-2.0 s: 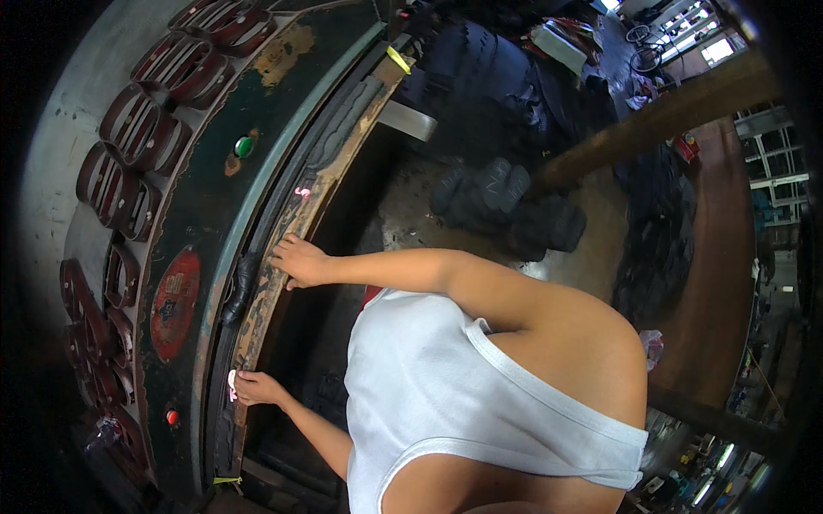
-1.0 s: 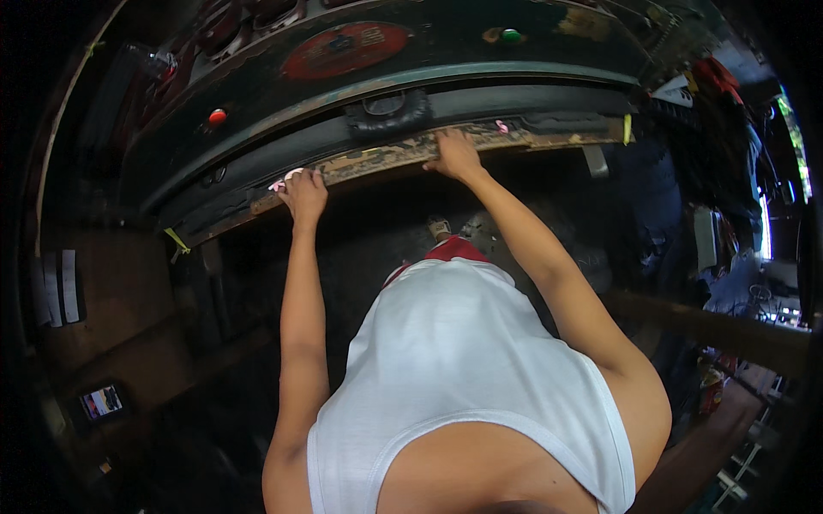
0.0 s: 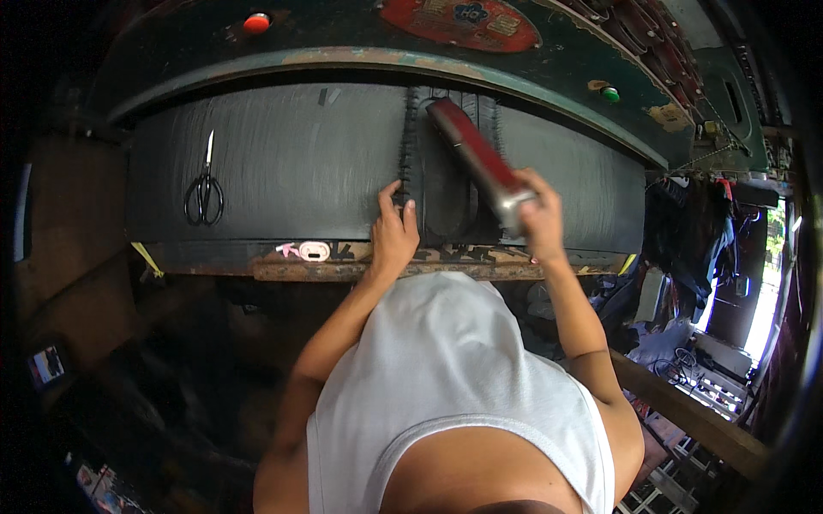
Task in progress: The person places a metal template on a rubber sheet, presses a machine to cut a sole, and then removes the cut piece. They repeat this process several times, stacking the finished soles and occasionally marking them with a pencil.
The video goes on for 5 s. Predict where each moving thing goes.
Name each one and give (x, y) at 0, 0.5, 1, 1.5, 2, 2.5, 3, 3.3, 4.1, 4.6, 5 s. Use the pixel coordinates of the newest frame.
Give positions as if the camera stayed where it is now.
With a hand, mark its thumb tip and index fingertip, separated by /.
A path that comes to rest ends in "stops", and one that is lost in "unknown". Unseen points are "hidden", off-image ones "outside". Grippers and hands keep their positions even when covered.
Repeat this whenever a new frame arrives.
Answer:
sole-shaped metal cutting die: (478, 161) (585, 217) (598, 249) (579, 260) (627, 240) (593, 218) (597, 223) stops
black tire tread rubber strip: (449, 167) (442, 168) (462, 188) stops
two-layer black rubber sole: hidden (578, 210) (590, 243) (571, 266) (531, 231) (576, 255) (566, 225) (566, 227) (557, 210) (570, 234) (551, 142)
left hand: (410, 203)/(395, 182) (401, 205)/(384, 184) (577, 269)/(570, 228) (553, 291)/(542, 257) (455, 298)/(462, 269) (497, 300)/(508, 283) (489, 264)/(501, 258) (499, 266)/(512, 263) (502, 254)/(505, 238) (516, 265)/(505, 240) (501, 206)/(454, 149)
right hand: (519, 211)/(509, 180) (643, 260)/(616, 229) (612, 278)/(587, 234) (559, 290)/(566, 240) (616, 248)/(626, 229) (561, 227)/(575, 216) (582, 233)/(578, 191) (561, 242)/(575, 193) (595, 231)/(553, 203) (581, 239)/(543, 210) (550, 234)/(529, 205)

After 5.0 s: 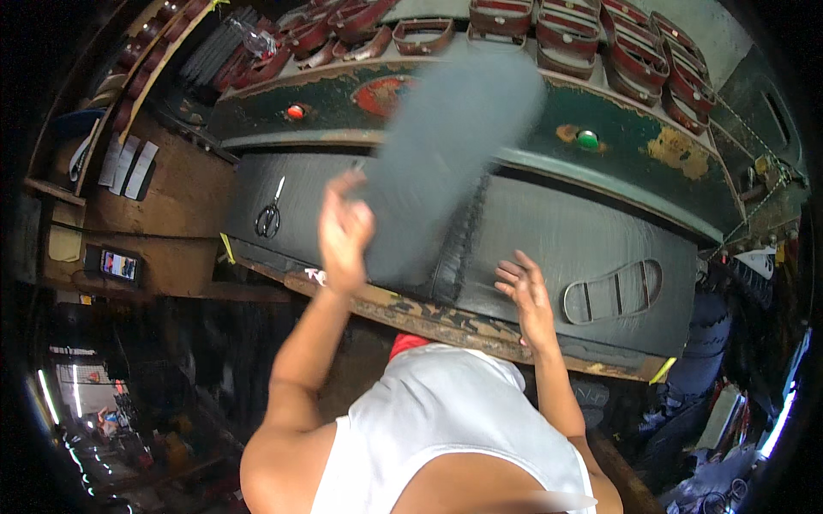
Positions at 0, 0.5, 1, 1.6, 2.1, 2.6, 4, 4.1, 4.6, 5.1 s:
black tire tread rubber strip: (447, 251) (447, 251) (442, 222) (425, 284) (424, 265) (432, 262) (436, 266) (435, 268) (447, 258) (439, 255)
two-layer black rubber sole: (444, 161) outside outside hidden hidden hidden hidden hidden hidden hidden
left hand: (367, 204)/(358, 172) (343, 41)/(350, 38) (415, 258)/(415, 248) (364, 380)/(369, 372) (403, 295)/(386, 263) (403, 271)/(395, 250) (397, 282)/(394, 267) (397, 283)/(394, 268) (397, 282)/(394, 267) (369, 274)/(370, 269)
right hand: (520, 283)/(514, 256) (470, 279)/(486, 260) (473, 272)/(489, 262) (419, 402)/(427, 394) (431, 301)/(472, 283) (436, 288)/(478, 281) (437, 308)/(480, 292) (432, 322)/(477, 303) (448, 344)/(465, 345) (542, 303)/(579, 296)

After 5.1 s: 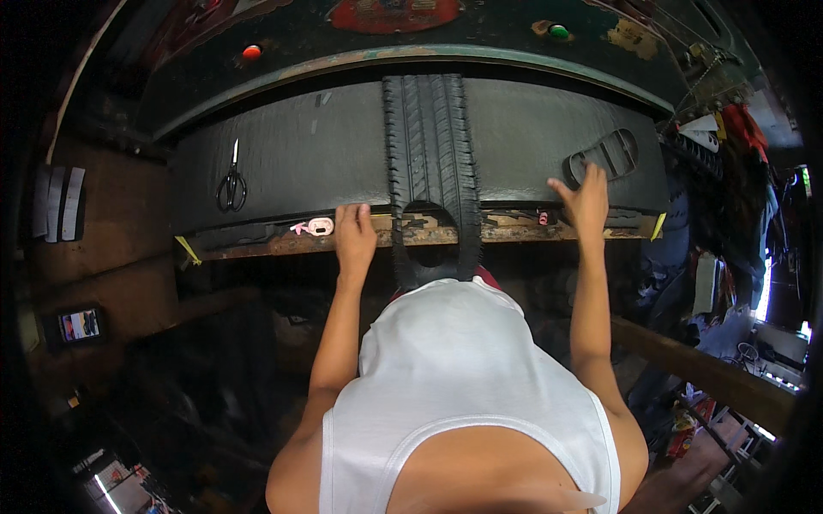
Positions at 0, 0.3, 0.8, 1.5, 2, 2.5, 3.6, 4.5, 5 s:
sole-shaped metal cutting die: (602, 158) (602, 158) (584, 146) (428, 123) (425, 133) (425, 135) (425, 136) (428, 150) (428, 150)
left hand: (368, 208)/(365, 205) (378, 229)/(372, 228) (380, 231)/(373, 230) (398, 152)/(394, 147) (412, 149)/(388, 123) (411, 151)/(388, 126) (413, 146)/(385, 126) (285, 68)/(281, 61) (231, 56)/(215, 43)
right hand: (549, 185)/(579, 171) (553, 177)/(581, 158) (547, 171)/(568, 151) (428, 208)/(424, 152) (456, 202)/(454, 135) (459, 203)/(453, 136) (459, 203)/(454, 139) (518, 93)/(532, 61) (564, 40)/(603, 23)

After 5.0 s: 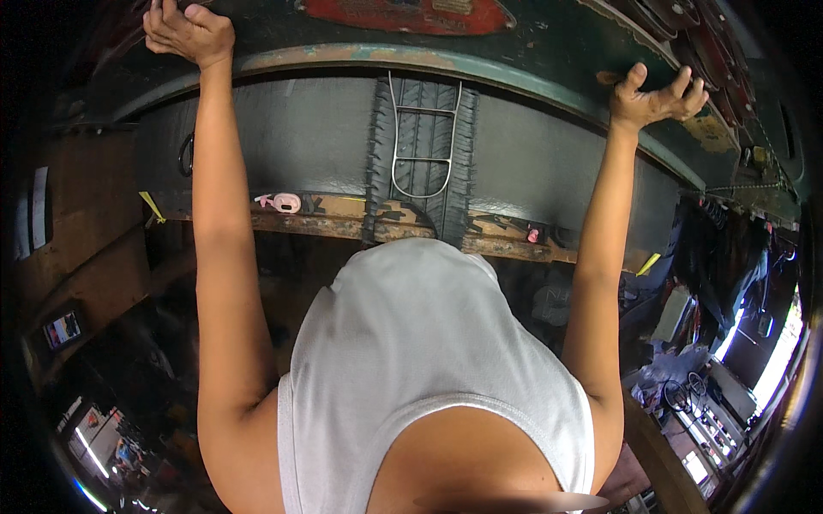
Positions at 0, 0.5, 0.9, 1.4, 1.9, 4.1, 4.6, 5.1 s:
left hand: (196, 3)/outside (182, 46)/(168, 27) (185, 48)/(166, 31) (185, 46)/(160, 32) (219, 34)/(191, 20) (233, 38)/(203, 18) (231, 44)/(206, 23) (224, 50)/(197, 30)
right hand: (630, 61)/(684, 65) (630, 100)/(682, 99) (629, 101)/(679, 101) (626, 101)/(675, 100) (631, 108)/(671, 107) unknown

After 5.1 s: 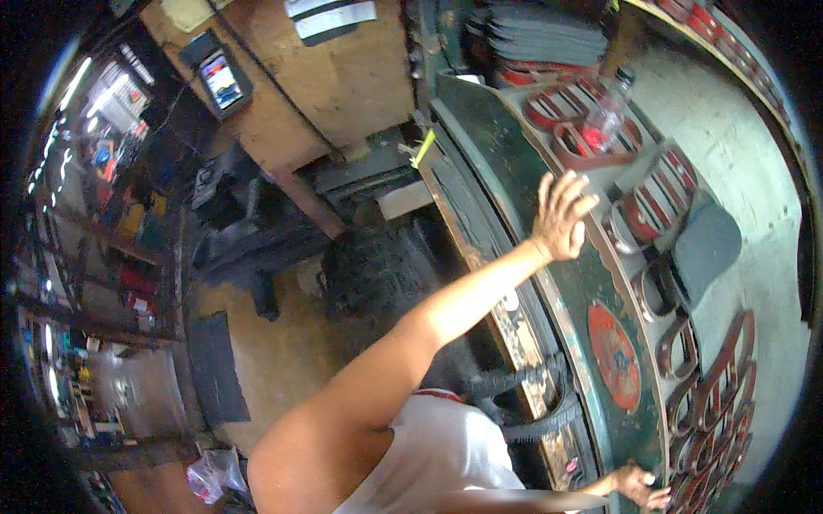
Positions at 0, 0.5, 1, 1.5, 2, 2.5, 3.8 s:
sole-shaped metal cutting die: (561, 384) (561, 384) (561, 384) (561, 384) (561, 384) (561, 384) (591, 394)
gray sliding press table with wooden edge: (530, 347) (530, 347) (527, 353) (535, 341) (558, 328) (548, 327) (524, 323)
left hand: (582, 225)/(594, 196) (574, 211)/(587, 184) (507, 316)/(516, 306) (513, 328)/(518, 320) (526, 326)/(530, 315) (497, 327)/(499, 316) (537, 353)/(541, 350)
right hand: (655, 480)/(673, 489) (631, 470)/(646, 481) (520, 410)/(556, 419) (528, 411)/(559, 419) (539, 407)/(574, 415) (511, 410)/(548, 418) (619, 434)/(611, 408)

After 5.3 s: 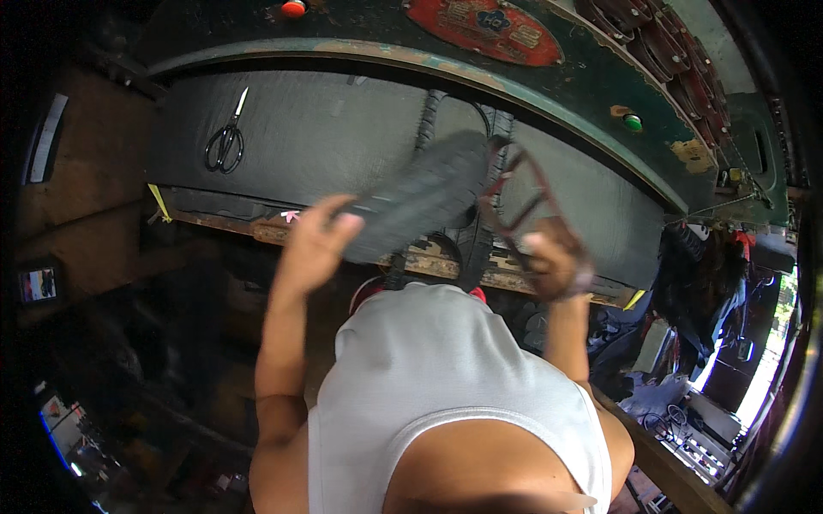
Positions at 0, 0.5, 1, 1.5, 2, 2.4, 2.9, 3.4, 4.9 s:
sole-shaped metal cutting die: (534, 216) (603, 226) (586, 211) (583, 209) (576, 205) (570, 201) (569, 199) (579, 203) (583, 230)
two-layer black rubber sole: outside outside outside outside outside outside outside (649, 29) (563, 306)
two-layer black rubber sole: (418, 195) (329, 172) (299, 166) (329, 167) hidden outside outside outside (557, 300)
left hand: (356, 222)/(353, 201) (318, 222)/(282, 206) (252, 219)/(266, 211) (313, 211)/(299, 205) unknown
right hand: (535, 239)/(549, 244) (601, 221)/(593, 225) (559, 219)/(570, 208) (557, 217)/(565, 212) (549, 213)/(556, 208) (543, 210)/(550, 206) (540, 208)/(548, 205) (540, 208)/(559, 200) (567, 282)/(547, 247)

